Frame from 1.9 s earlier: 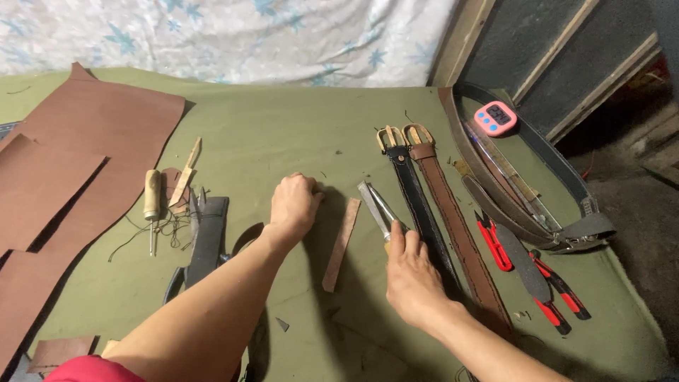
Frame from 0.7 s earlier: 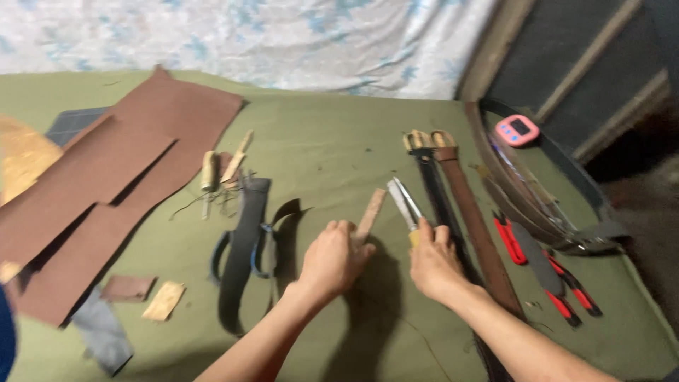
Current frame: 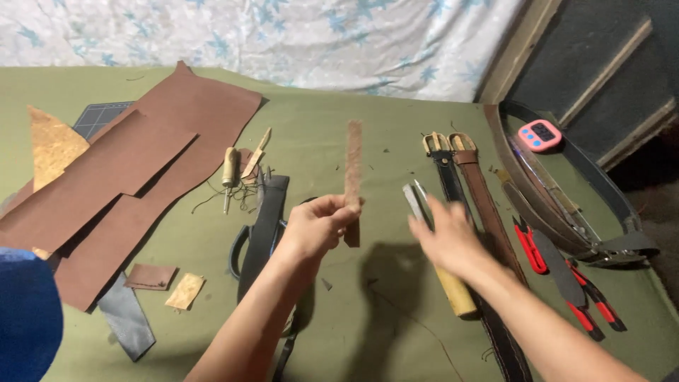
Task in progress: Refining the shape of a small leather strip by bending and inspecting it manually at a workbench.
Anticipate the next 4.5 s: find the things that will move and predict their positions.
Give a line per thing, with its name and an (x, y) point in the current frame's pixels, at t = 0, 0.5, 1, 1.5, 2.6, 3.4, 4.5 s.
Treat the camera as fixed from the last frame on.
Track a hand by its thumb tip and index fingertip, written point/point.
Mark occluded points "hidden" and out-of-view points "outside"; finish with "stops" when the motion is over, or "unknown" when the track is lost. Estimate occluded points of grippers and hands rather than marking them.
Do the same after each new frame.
small tan leather strip: (353, 184) (378, 211) (370, 216) (419, 173) (348, 204) (360, 213) (357, 190)
left hand: (363, 212)/(362, 207) (368, 224)/(374, 240) (363, 229)/(369, 242) (349, 233)/(354, 255) (361, 189)/(358, 202) (362, 199)/(368, 212) (342, 192)/(353, 209)
right hand: (413, 221)/(429, 202) (415, 160)/(388, 173) (378, 175)/(363, 185) (406, 165)/(387, 177) (345, 205)/(348, 231) (350, 198)/(342, 227) (362, 162)/(344, 171)

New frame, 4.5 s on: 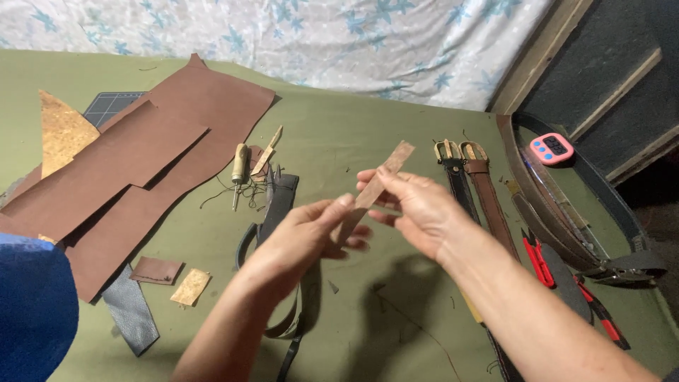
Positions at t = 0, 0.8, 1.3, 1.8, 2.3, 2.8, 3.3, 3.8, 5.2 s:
small tan leather strip: (369, 194) (370, 213) (366, 189) (355, 193) (341, 169) (346, 147) (352, 162) (353, 141) (356, 171)
left hand: (360, 196)/(367, 213) (354, 226)/(361, 240) (345, 219)/(353, 202) (337, 209)/(335, 199) (316, 198)/(326, 180) (327, 184)/(331, 159) (336, 184)/(335, 171) (346, 169)/(340, 155) (339, 188)/(345, 176)
right hand: (379, 167)/(360, 175) (357, 199)/(354, 211) (360, 186)/(358, 208) (392, 165)/(386, 173) (375, 189)/(371, 184) (378, 173)/(369, 178) (382, 186)/(377, 175) (378, 166)/(371, 168) (378, 185)/(367, 182)

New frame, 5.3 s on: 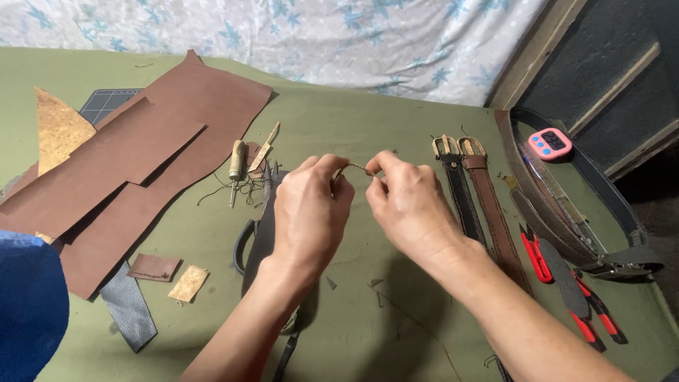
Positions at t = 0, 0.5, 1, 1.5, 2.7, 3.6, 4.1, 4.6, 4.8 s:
small tan leather strip: (353, 166) (359, 154) (351, 147) (352, 146) (353, 142) (354, 151) (346, 156) (347, 152) (353, 147)
left hand: (337, 180)/(345, 165) (349, 156)/(353, 154) (333, 156)/(333, 138) (337, 153)/(336, 139) (335, 159)/(333, 143) (334, 163)/(333, 146) (329, 171)/(341, 155) (332, 158)/(341, 148) (332, 157)/(332, 143)
right hand: (379, 180)/(366, 172) (383, 158)/(356, 156) (378, 158)/(364, 153) (379, 150)/(363, 151) (375, 144)/(357, 157) (373, 154)/(363, 155) (365, 165)/(358, 165) (366, 166)/(358, 168) (379, 157)/(367, 161)

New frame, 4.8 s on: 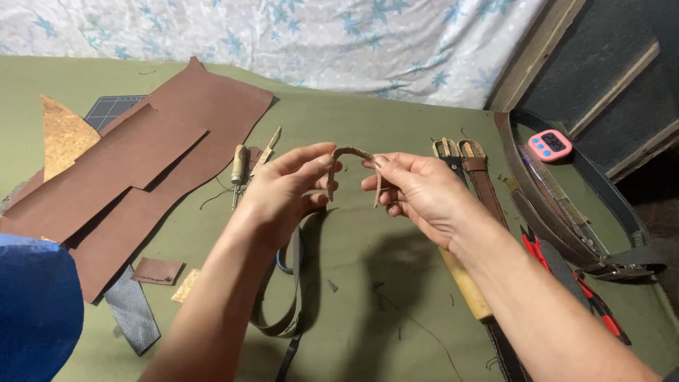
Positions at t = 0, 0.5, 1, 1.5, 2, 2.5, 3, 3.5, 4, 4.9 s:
small tan leather strip: (352, 151) (353, 155) (352, 153) (361, 160) (357, 163) (371, 172) (367, 172) (356, 151) (359, 136) (358, 142)
left hand: (332, 160)/(332, 147) (334, 170)/(336, 154) (335, 170)/(338, 150) (342, 183)/(348, 160) (339, 182)/(343, 157) (355, 200)/(365, 171) (347, 199)/(358, 175) (337, 169)/(335, 149) (340, 153)/(336, 136) (340, 159)/(336, 144)
right hand: (378, 160)/(367, 164) (375, 158)/(364, 161) (377, 166)/(365, 169) (383, 163)/(373, 167) (371, 170)/(372, 166) (392, 178)/(369, 160) (382, 179)/(366, 163) (376, 163)/(368, 158) (382, 147)/(376, 142) (384, 144)/(376, 141)

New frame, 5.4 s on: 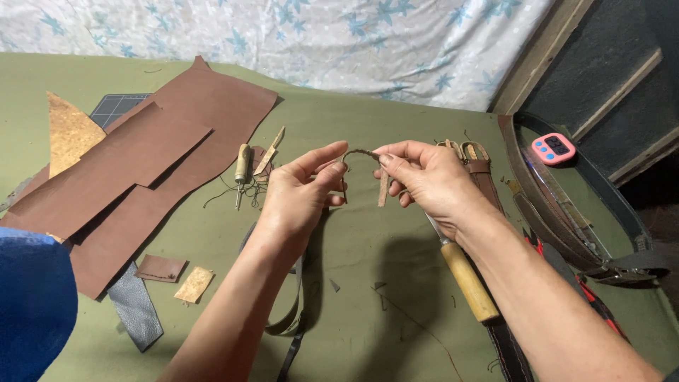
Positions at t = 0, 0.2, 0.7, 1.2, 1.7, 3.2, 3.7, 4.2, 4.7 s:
small tan leather strip: (361, 151) (359, 155) (351, 161) (346, 169) (355, 158) (351, 162) (357, 163) (356, 168) (356, 173)
left hand: (343, 165)/(341, 145) (337, 171)/(346, 153) (331, 168)/(341, 156) (327, 165)/(338, 159) (329, 162)/(344, 152) (328, 158)/(331, 149) (344, 169)/(347, 155) (349, 179)/(354, 167) (359, 174)/(355, 178)
right hand: (383, 158)/(377, 155) (379, 159)/(375, 157) (370, 168)/(366, 166) (358, 177)/(357, 175) (379, 167)/(374, 172) (372, 166)/(363, 167) (380, 174)/(375, 166) (376, 174)/(366, 167) (374, 178)/(364, 174)

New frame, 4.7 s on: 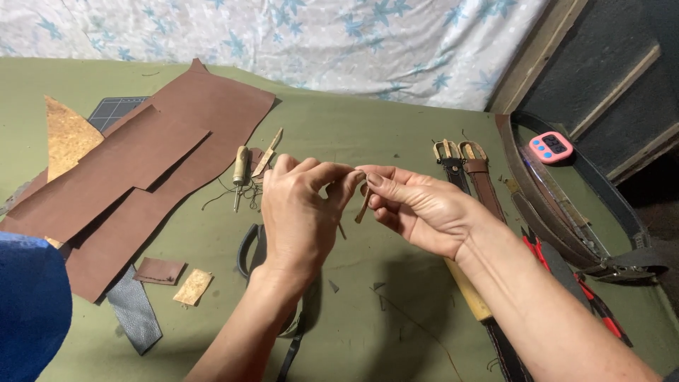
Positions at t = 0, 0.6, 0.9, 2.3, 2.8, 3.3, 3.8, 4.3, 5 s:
small tan leather strip: (354, 174) (363, 178) (362, 162) (358, 149) (358, 149) (353, 164) (356, 172) (359, 177) (353, 161)
left hand: (357, 174)/(353, 179) (372, 177)/(364, 183) (342, 173)/(351, 163) (338, 170)/(333, 150) (343, 170)/(332, 148) (353, 167)/(352, 162) (360, 171)/(361, 173) (366, 184)/(371, 184) (333, 165)/(330, 152)
right hand: (372, 179)/(362, 174) (378, 183)/(372, 181) (388, 163)/(381, 163) (385, 157)/(371, 148) (380, 161)/(371, 150) (371, 169)/(362, 160) (370, 174)/(368, 170) (372, 174)/(372, 177) (372, 164)/(369, 164)

